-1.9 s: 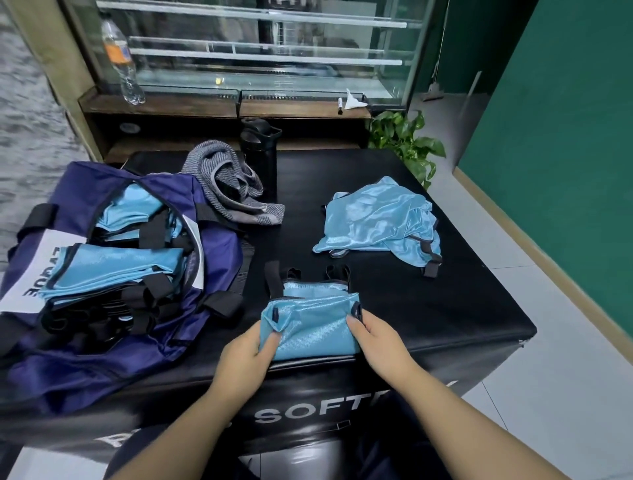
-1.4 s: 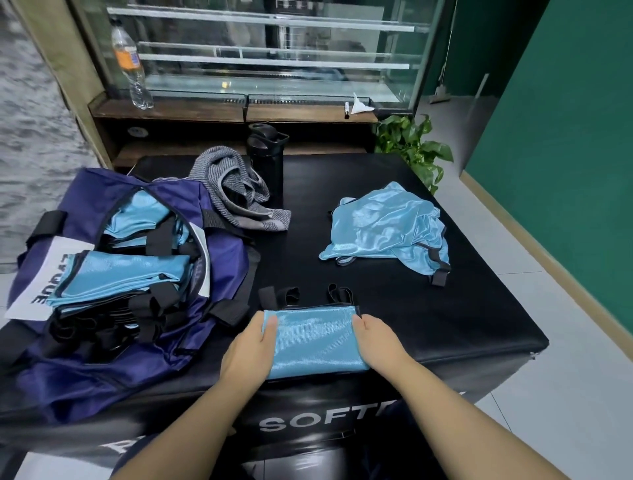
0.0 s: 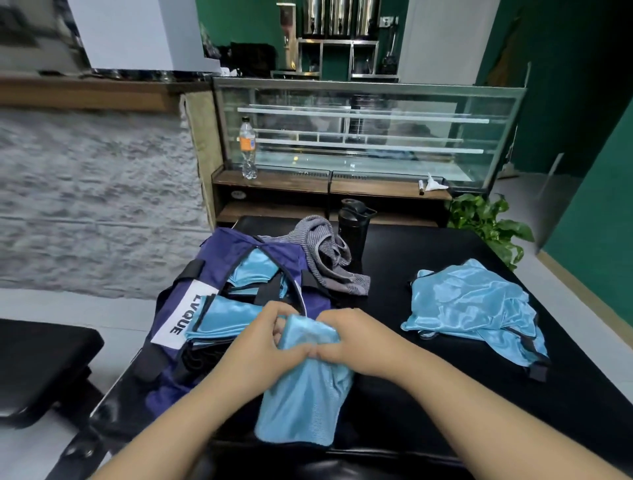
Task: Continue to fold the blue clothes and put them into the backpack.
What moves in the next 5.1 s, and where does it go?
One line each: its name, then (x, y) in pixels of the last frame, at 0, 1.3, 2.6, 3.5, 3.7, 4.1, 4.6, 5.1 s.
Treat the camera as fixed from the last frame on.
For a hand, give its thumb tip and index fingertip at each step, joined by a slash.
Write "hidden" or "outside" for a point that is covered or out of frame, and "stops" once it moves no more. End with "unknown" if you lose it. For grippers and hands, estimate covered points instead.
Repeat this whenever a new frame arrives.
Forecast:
light blue sports vest: (305, 381) (246, 320) (224, 316) stops
light blue sports vest: (475, 309) (475, 309) (475, 309) (450, 323) (449, 345) (452, 370) (424, 394) (413, 390)
left hand: (317, 352)/(302, 322) (247, 340)/(251, 334) (364, 374)/(361, 343) (377, 386)/(369, 355) (394, 403)/(393, 364) (387, 388)/(395, 395) (350, 336)/(343, 363) (326, 318)/(327, 314)
right hand: (302, 349)/(320, 343) (255, 351)/(249, 319) (456, 368)/(470, 346) (437, 365)/(423, 357) (420, 389)/(408, 383) (416, 412)/(404, 391) (466, 408)/(464, 413) (477, 355)/(484, 367)

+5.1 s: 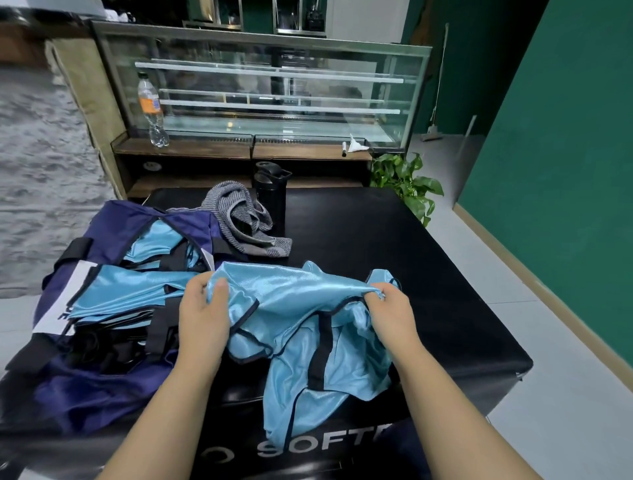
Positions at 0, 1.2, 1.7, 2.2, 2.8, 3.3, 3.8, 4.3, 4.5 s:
light blue sports vest: (309, 332) (309, 334) (322, 325) (326, 266) (327, 284) (325, 300) (324, 309) (342, 326) (339, 327)
left hand: (224, 279)/(226, 275) (239, 339)/(268, 325) (282, 327)/(299, 327) (369, 118)/(369, 135) (324, 185)/(343, 129) (322, 203)/(323, 185) (340, 205)/(333, 215) (341, 311)/(356, 301) (342, 285)/(330, 287)
right hand: (370, 293)/(372, 302) (380, 296)/(378, 290) (388, 248)/(384, 210) (392, 133)/(383, 78) (388, 169)/(364, 133) (371, 199)/(362, 175) (378, 189)/(373, 198) (383, 214)/(374, 224) (348, 263)/(359, 257)

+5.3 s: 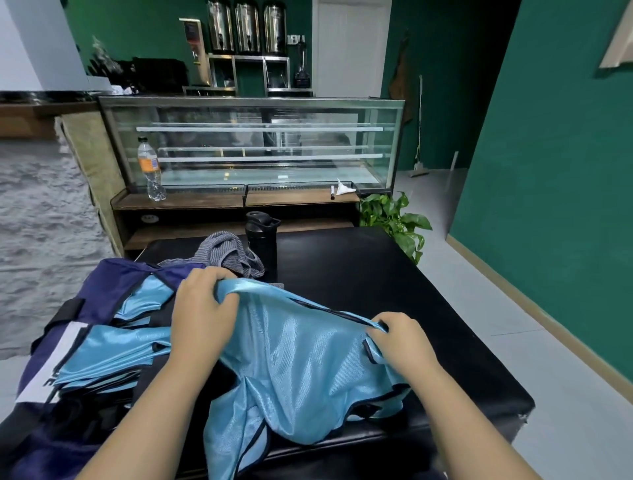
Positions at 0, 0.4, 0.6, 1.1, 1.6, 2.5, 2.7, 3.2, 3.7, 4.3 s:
light blue sports vest: (297, 361) (299, 387) (302, 396) (293, 383) (286, 384) (295, 398) (294, 410) (287, 418) (288, 419) (301, 404)
left hand: (228, 293)/(236, 282) (280, 324)/(301, 311) (280, 346)/(307, 334) (259, 330)/(271, 315) (267, 307)/(273, 292) (282, 327)/(286, 330) (290, 373)/(311, 339) (292, 333)/(277, 347) (287, 338)/(276, 349) (322, 315)/(311, 323)
right hand: (372, 329)/(368, 338) (313, 298)/(306, 333) (292, 296)/(302, 337) (308, 319)/(296, 298) (304, 311)/(313, 300) (375, 292)/(381, 299) (320, 301)/(327, 309) (293, 328)/(279, 340) (283, 342)/(287, 352) (351, 314)/(329, 319)

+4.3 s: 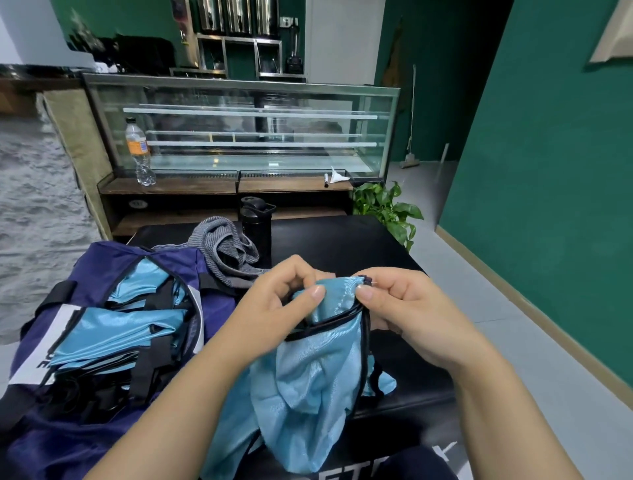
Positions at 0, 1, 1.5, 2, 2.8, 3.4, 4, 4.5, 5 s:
light blue sports vest: (307, 376) (348, 287) (332, 256) (342, 281) (345, 325) (330, 349) (354, 387) (341, 327) (318, 294)
left hand: (326, 292)/(315, 299) outside unknown
right hand: (355, 290)/(332, 295) outside unknown

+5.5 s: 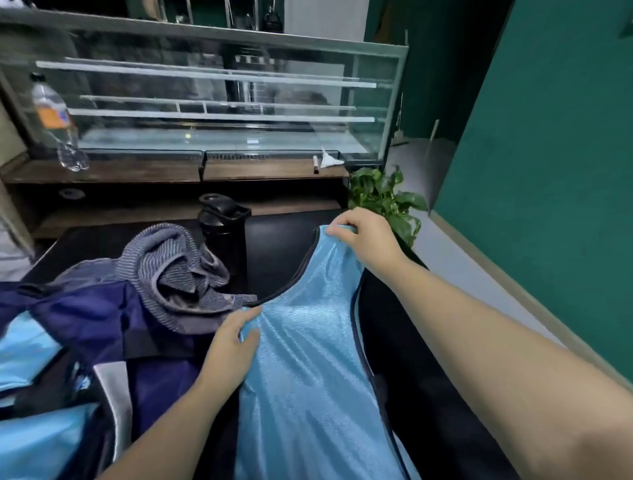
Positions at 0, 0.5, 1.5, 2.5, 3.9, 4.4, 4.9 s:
light blue sports vest: (312, 381) (312, 425) (320, 428) outside outside outside (327, 461)
left hand: (256, 327)/(261, 308) (253, 350)/(256, 328) (266, 340)/(249, 348) (243, 433)/(251, 427) (275, 377)/(269, 353) (264, 354)/(263, 365) (263, 339)/(261, 343)
right hand: (325, 226)/(329, 234) (335, 336)/(337, 326) (350, 346)/(362, 346) (412, 413)/(390, 399) (358, 363)/(348, 342) (359, 373)/(359, 365) (369, 345)/(368, 339)

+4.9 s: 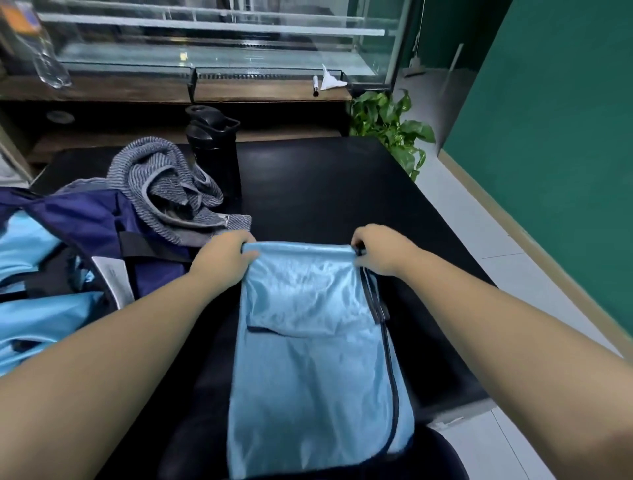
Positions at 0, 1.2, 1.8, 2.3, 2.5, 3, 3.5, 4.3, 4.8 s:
light blue sports vest: (313, 351) (320, 366) (323, 380) (321, 376) (322, 379) (319, 380) (321, 376) (326, 367) (328, 363)
left hand: (255, 251)/(253, 253) (281, 335)/(283, 311) (283, 423)/(272, 412) (294, 303)/(268, 322) (282, 284)/(287, 285) (263, 284)/(268, 254) (270, 328)/(263, 321) (295, 293)/(288, 311) (290, 301)/(294, 290)
right hand: (356, 259)/(356, 254) (370, 418)/(354, 402) (352, 333)/(359, 348) (337, 358)/(348, 341) (339, 364)/(346, 341) (339, 366)/(342, 337) (343, 358)/(339, 318) (356, 341)/(362, 308) (367, 330)/(374, 299)

